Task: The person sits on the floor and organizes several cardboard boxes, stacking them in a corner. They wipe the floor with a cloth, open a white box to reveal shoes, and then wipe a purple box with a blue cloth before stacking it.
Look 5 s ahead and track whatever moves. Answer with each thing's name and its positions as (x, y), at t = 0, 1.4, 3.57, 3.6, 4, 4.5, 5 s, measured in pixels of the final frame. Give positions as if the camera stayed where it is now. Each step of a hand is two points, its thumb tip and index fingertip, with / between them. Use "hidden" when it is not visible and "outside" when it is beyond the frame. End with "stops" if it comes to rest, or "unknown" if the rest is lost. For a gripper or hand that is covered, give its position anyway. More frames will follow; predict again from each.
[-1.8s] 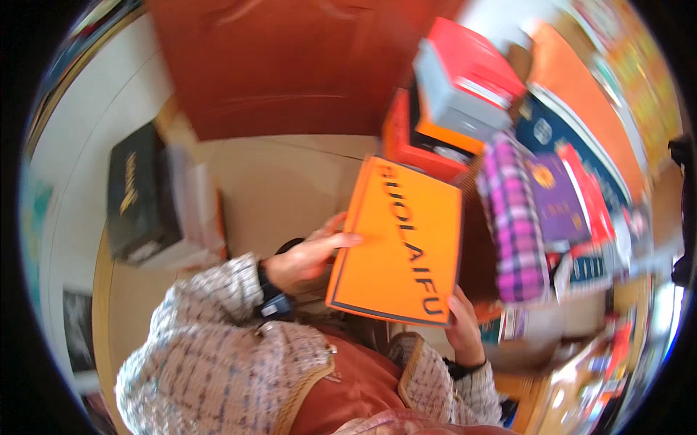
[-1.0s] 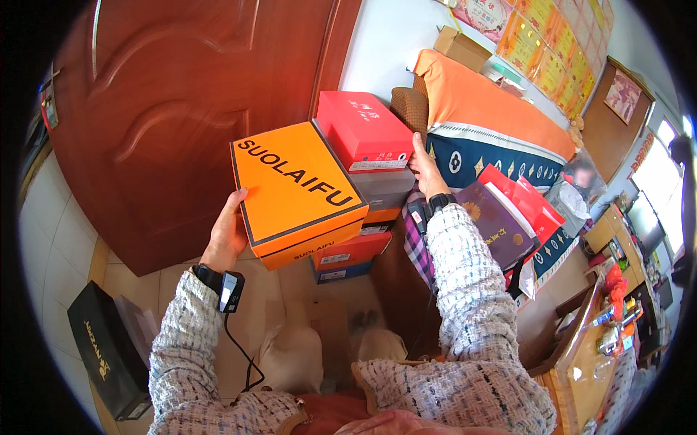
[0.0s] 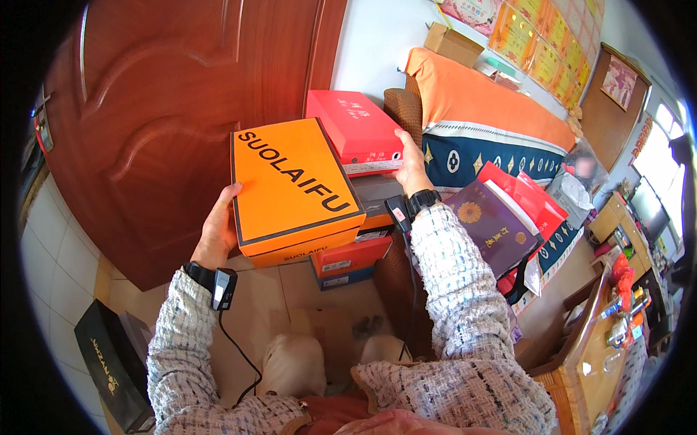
orange SUOLAIFU shoebox: (295, 189) (341, 119) stops
red shoebox with white lettering: (355, 130) (466, 147) (450, 206) (451, 207) (448, 210) (442, 211) (462, 203)
left hand: (237, 184)/(251, 185) (434, 178)/(417, 159) (428, 190)/(395, 185) (428, 190)/(396, 184) (416, 180)/(416, 183) (441, 186)/(419, 178) (457, 187)/(411, 163)
right hand: (398, 128)/(392, 135) (514, 191)/(505, 188) (513, 195)/(505, 197) (513, 197)/(506, 200) (504, 210)/(504, 211) (506, 222)/(500, 221) (533, 232)/(513, 222)

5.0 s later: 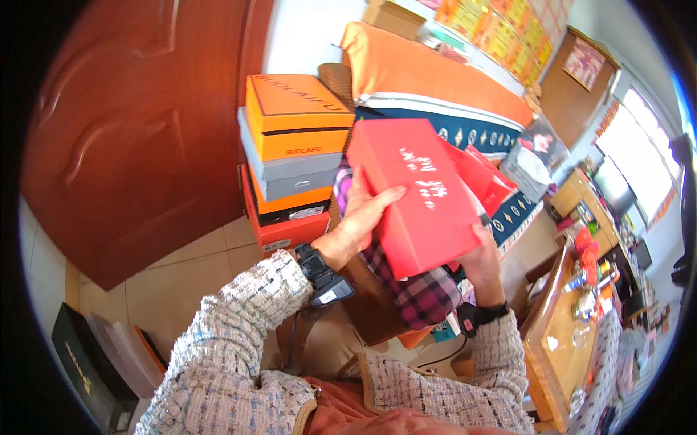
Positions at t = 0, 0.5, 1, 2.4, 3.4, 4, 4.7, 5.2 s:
red shoebox with white lettering: (414, 194) (307, 89) (301, 74) hidden hidden hidden hidden hidden
brown cardboard shoebox with red lettering: (280, 319) (280, 319) (280, 319) (280, 319) (271, 372) (287, 363) (275, 376) (275, 376)
left hand: (404, 187)/(364, 163) (322, 127)/(269, 86) (298, 97)/(278, 61) (181, 226)/(184, 210) (182, 300)/(185, 293) (158, 292)/(170, 274) unknown
right hand: (476, 222)/(459, 212) (375, 86)/(363, 92) (335, 101)/(353, 70) (302, 322)/(308, 315) (279, 339)/(281, 324) (257, 330)/(275, 316) outside outside

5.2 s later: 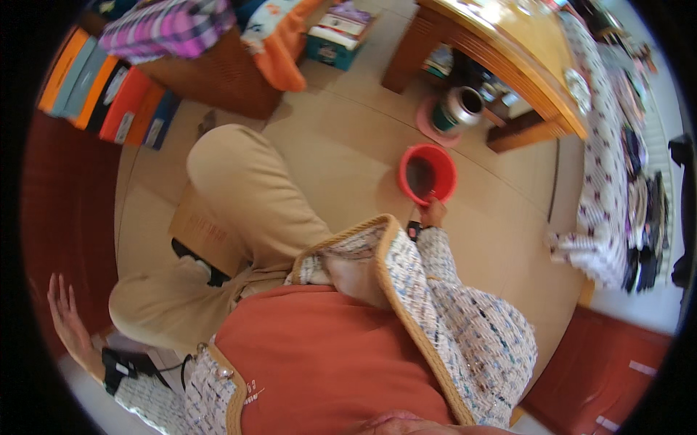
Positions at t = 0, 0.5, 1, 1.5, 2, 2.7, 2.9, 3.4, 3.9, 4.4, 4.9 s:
brown cardboard shoebox with red lettering: (209, 229) (209, 229) (209, 229) (209, 229) (216, 248) stops
small red plastic bucket: (427, 174) (463, 183) hidden hidden hidden hidden hidden hidden hidden hidden hidden
gray wiping cloth: (207, 123) (207, 123) (207, 123) (207, 123) (207, 123) (207, 123) (205, 140) (234, 170) (202, 172) (176, 133) (239, 126)
left hand: (51, 302)/(49, 278) (49, 320)/(46, 297) (47, 273)/(48, 261) (60, 313)/(58, 300) (60, 308)/(61, 286) (61, 285)/(65, 268) (61, 274)/(67, 261) (62, 271)/(72, 258) (65, 260)/(76, 254) stops
right hand: (425, 196)/(427, 194) (448, 205)/(450, 210) outside (216, 182)/(234, 170) (217, 213)/(225, 209) (212, 157)/(200, 152) (211, 141)/(200, 142) (232, 163)/(233, 163) (209, 177)/(209, 177) (181, 131)/(177, 131) (242, 134)/(238, 124)

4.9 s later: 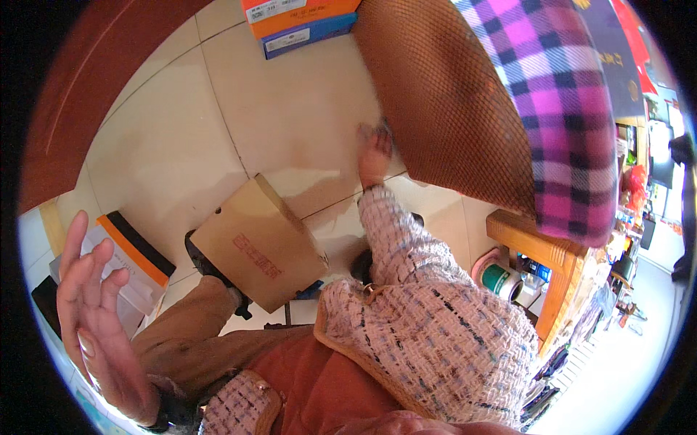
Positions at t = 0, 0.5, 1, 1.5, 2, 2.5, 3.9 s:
gray wiping cloth: (375, 135) (350, 103) (341, 194) (320, 195) (330, 102) (392, 173) (306, 78)
left hand: (79, 332)/(85, 247) (82, 365)/(79, 273) (94, 386)/(79, 285) (92, 387)/(76, 288) (93, 357)/(82, 266) (95, 402)/(70, 300) unknown
right hand: (370, 143)/(375, 131) (360, 108)/(357, 100) (353, 183)/(345, 180) (323, 202)/(318, 200) (327, 114)/(327, 93) (385, 175)/(390, 164) (315, 82)/(307, 65)

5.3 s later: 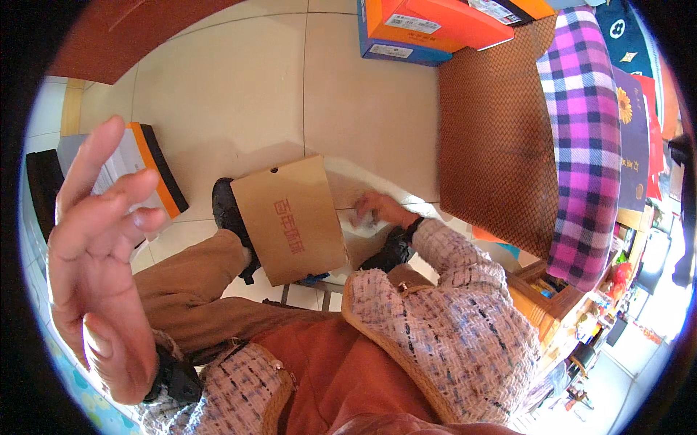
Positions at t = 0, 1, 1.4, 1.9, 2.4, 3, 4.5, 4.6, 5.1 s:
brown cardboard shoebox with red lettering: (290, 221) (290, 221) (290, 221) (290, 221) (290, 221) (290, 221) (288, 214) (288, 216) (308, 199)
gray wiping cloth: (365, 212) (390, 169) (390, 181) (374, 117) (324, 159) (314, 135) (370, 244) stops
left hand: (99, 348)/(126, 184) (137, 334)/(154, 164) (152, 305)/(178, 150) (149, 309)/(168, 151) (148, 332)/(163, 165) (154, 314)/(174, 155) (261, 197)/(253, 189) (258, 199)/(250, 191) (328, 205)/(331, 176)
right hand: (369, 211)/(362, 211) (397, 171)/(389, 165) (393, 184)/(388, 180) (375, 121)/(370, 108) (327, 167)/(321, 158) (327, 141)/(314, 136) (324, 217)/(334, 200) (321, 227)/(332, 195) (348, 210)/(346, 179)

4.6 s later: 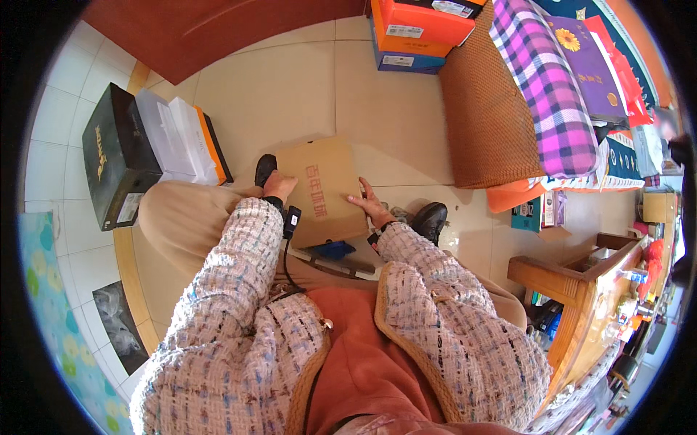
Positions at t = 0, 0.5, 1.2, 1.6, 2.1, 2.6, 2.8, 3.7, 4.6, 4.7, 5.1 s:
brown cardboard shoebox with red lettering: (320, 190) (337, 160) (400, 119) (411, 116) (416, 107) (390, 122) (390, 122) (390, 122) (390, 122) (390, 122) hidden
black shoebox with gold logo: (118, 158) (118, 158) (118, 158) (118, 158) (118, 158) (118, 158) (118, 158) (120, 169) (187, 273) stops
left hand: (295, 177)/(288, 174) (353, 167)/(355, 141) (346, 148)/(341, 156) (347, 150)/(342, 159) (344, 105)/(354, 118) (35, 192)/(41, 170) (93, 200)/(106, 193) (121, 221)/(125, 201) (196, 300)/(201, 292) (202, 298)/(204, 291) (188, 297)/(192, 297)
right hand: (348, 195)/(359, 178) (370, 173)/(369, 156) (429, 133)/(429, 123) (426, 124)/(439, 111) (385, 153)/(387, 122) (368, 91)/(372, 73) (264, 50)/(265, 44) (135, 158)/(151, 147) (273, 51)/(280, 57) (261, 79)/(272, 83) (132, 83)/(146, 77)

